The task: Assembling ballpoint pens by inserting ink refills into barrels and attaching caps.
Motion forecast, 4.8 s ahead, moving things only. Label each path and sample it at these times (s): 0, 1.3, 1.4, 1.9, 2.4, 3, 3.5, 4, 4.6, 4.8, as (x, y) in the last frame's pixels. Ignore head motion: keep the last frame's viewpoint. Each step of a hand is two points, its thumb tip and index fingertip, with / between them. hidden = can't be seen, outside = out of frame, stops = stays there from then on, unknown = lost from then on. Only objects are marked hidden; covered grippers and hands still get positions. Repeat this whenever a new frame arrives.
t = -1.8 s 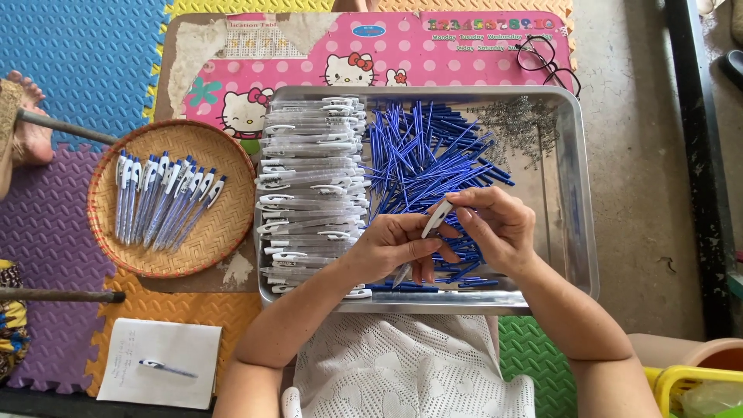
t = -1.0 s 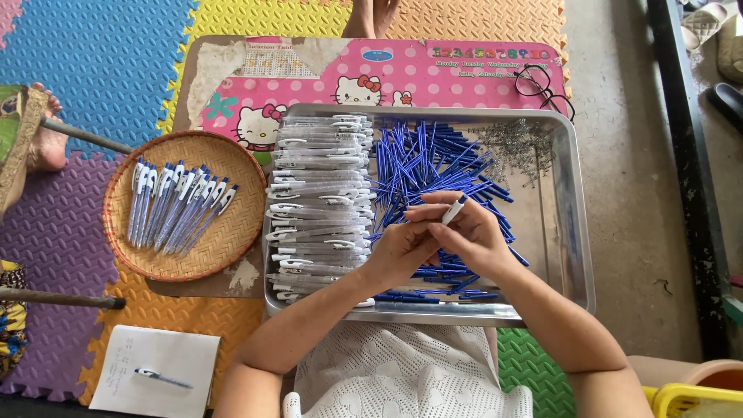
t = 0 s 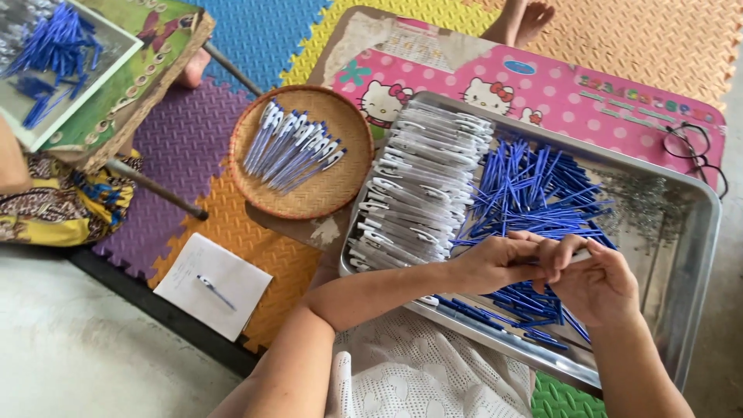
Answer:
clear pen with white clip and blue button: (555, 261) (294, 149) (299, 148) hidden hidden hidden hidden hidden hidden hidden
thin blue ink refill: hidden hidden hidden hidden hidden (670, 195) hidden hidden (579, 211) (570, 224)
left hand: (542, 276)/(560, 266) (318, 160)/(312, 140) (318, 160)/(313, 141) (524, 193)/(536, 172) (517, 218)/(524, 209) (520, 222)/(527, 213) (532, 227)/(539, 216) (533, 231)/(540, 217) (542, 228)/(557, 208) (548, 233)/(563, 202)
right hand: (591, 243)/(562, 269) (583, 225)/(570, 208) (585, 226)/(572, 209) (736, 225)/(729, 212) (607, 214)/(595, 199) (708, 214)/(724, 213) (647, 234)/(671, 241) (639, 225)/(647, 224) (629, 204)/(631, 192) (549, 229)/(545, 214)

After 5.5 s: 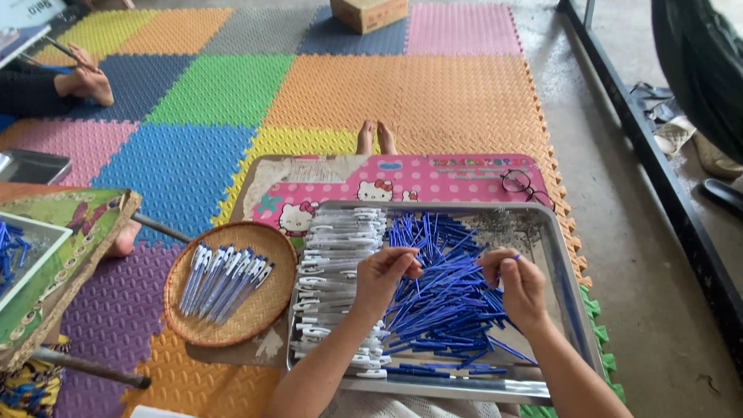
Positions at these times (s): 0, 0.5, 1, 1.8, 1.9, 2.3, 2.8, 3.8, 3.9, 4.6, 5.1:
clear pen barrel with white clip: hidden hidden hidden hidden (348, 243) (352, 230) (400, 268) (430, 304) (431, 302) (412, 263) (413, 266)
thin blue ink refill: (490, 260) (497, 264) (495, 267) (476, 246) (476, 245) (476, 251) (493, 260) (457, 257) (442, 280) hidden hidden
left hand: (410, 258)/(416, 250) (416, 269)/(416, 259) (414, 268)/(415, 257) (364, 239)/(363, 232) (358, 246)/(355, 239) (368, 234)/(371, 229) (411, 271)/(415, 261) (436, 288)/(445, 271) (435, 287)/(441, 268) (413, 267)/(412, 252) (414, 268)/(413, 254)
right hand: (509, 259)/(481, 265) (508, 267)/(486, 267) (499, 269)/(478, 270) (490, 247)/(484, 242) (490, 244)/(485, 241) (490, 250)/(481, 245) (501, 261)/(493, 259) (465, 255)/(470, 224) (458, 260)/(446, 241) (501, 272)/(502, 266) (493, 273)/(486, 260)

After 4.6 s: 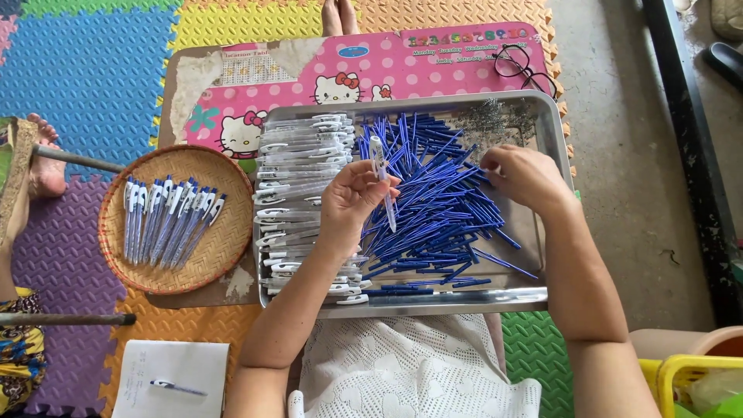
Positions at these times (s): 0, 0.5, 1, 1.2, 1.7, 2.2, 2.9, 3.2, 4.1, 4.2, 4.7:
clear pen barrel with white clip: (384, 182) (385, 186) (422, 223) (420, 221) (421, 218) (427, 226) (424, 237) (436, 243) (437, 256) (435, 256) (436, 226)
dark blue pen plunger cap: hidden (476, 169) (451, 199) (438, 202) (460, 194) (483, 179) (462, 196) (475, 197) (476, 217) (475, 215) (458, 191)
left hand: (386, 187)/(383, 167) (387, 189)/(384, 170) (425, 229)/(427, 207) (426, 228)/(425, 206) (426, 227)/(429, 206) (433, 235)/(440, 214) (436, 245)/(442, 221) (433, 264)/(448, 243) (432, 279)/(448, 258) (432, 278)/(447, 258) (432, 244)/(437, 230)
right hand: (488, 177)/(489, 169) (480, 180)/(472, 165) (444, 209)/(441, 202) (439, 210)/(434, 196) (465, 188)/(465, 184) (497, 170)/(501, 156) (457, 202)/(461, 187) (486, 187)/(476, 186) (481, 210)/(468, 211) (484, 210)/(465, 208) (425, 230)/(412, 193)

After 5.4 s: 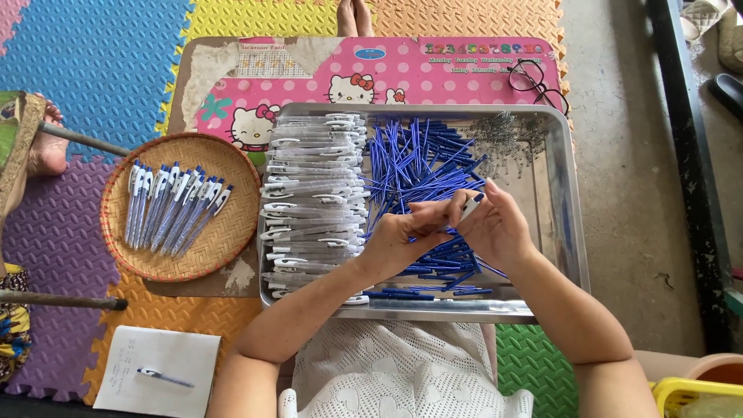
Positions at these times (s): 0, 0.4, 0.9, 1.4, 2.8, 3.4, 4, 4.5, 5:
clear pen barrel with white clip: (453, 223) (444, 223) (450, 209) (169, 194) hidden hidden hidden hidden hidden
thin blue ink refill: hidden hidden hidden hidden (444, 165) (614, 151) (600, 155) (539, 165) (499, 195)
dark blue pen plunger cap: (478, 199) (479, 190) (480, 181) hidden hidden hidden hidden hidden hidden
small metal spring: hidden hidden hidden hidden hidden hidden hidden (466, 176) (422, 208)
left hand: (446, 235)/(450, 229) (446, 235)/(453, 222) (443, 228)/(455, 201) (180, 202)/(173, 191) (425, 164)/(424, 162) (503, 170)/(501, 162) (518, 183)/(514, 172) (465, 183)/(465, 176) (420, 217)/(412, 200)
right hand: (493, 175)/(447, 221) (482, 182)/(447, 220) (444, 214)/(438, 179) (473, 183)/(460, 161) (475, 178)/(468, 155) (655, 139)/(645, 138) (646, 142)/(629, 136) (579, 155)/(572, 155) (528, 192)/(522, 183)

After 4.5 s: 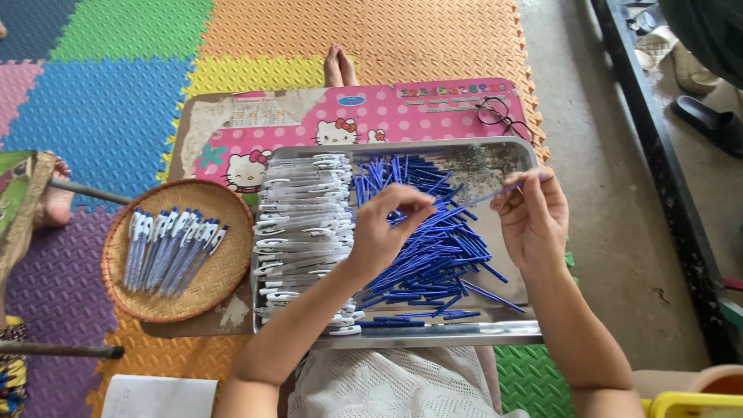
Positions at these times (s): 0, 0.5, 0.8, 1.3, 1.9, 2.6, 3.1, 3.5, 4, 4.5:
clear pen barrel with white clip: hidden hidden hidden hidden (307, 186) (357, 214) (378, 240) (402, 273) (372, 237) (365, 232)
thin blue ink refill: (503, 190) (469, 219) (462, 220) (429, 228) (460, 202) (469, 210) (459, 214) (450, 214) hidden hidden
small metal spring: (435, 204) (399, 236) (396, 236) (403, 239) hidden hidden hidden hidden hidden hidden
left hand: (435, 211)/(434, 204) (398, 244)/(389, 228) (398, 243)/(388, 228) (404, 246)/(399, 238) (314, 197)/(316, 180) (368, 216)/(374, 206) (386, 238)/(396, 223) (413, 267)/(425, 251) (368, 225)/(384, 210) (362, 218)/(378, 206)
right hand: (536, 180)/(530, 180) (494, 215)/(488, 208) (480, 218)/(475, 211) (446, 226)/(435, 222) (477, 200)/(463, 193) (468, 215)/(462, 207) (454, 220)/(452, 211) (447, 227)/(468, 189) (472, 217)/(468, 210) (457, 252)/(462, 245)

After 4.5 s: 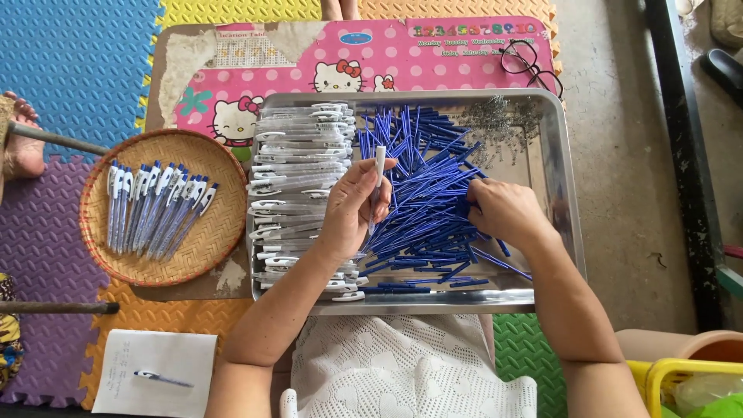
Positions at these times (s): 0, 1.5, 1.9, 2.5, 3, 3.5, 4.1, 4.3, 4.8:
clear pen barrel with white clip: (376, 189) (404, 215) (417, 236) (417, 240) (413, 234) (422, 226) (431, 221) (433, 222) (441, 211)
dark blue pen plunger cap: (470, 202) (454, 205) (485, 187) (469, 199) (450, 187) (452, 195) hidden hidden hidden
left hand: (373, 174)/(391, 160) (424, 226)/(428, 216) (432, 239)/(455, 231) (433, 240)/(451, 239) (432, 235)/(447, 237) (439, 239)/(447, 239) (438, 232)/(449, 233) (442, 229)/(451, 234) (445, 225)/(461, 204)
right hand: (471, 212)/(475, 205) (461, 207)/(450, 200) (506, 183)/(489, 174) (481, 192)/(467, 187) (475, 195)/(460, 174) (427, 233)/(426, 171) (427, 224)/(407, 189) (482, 173)/(437, 220) (466, 176)/(439, 204)

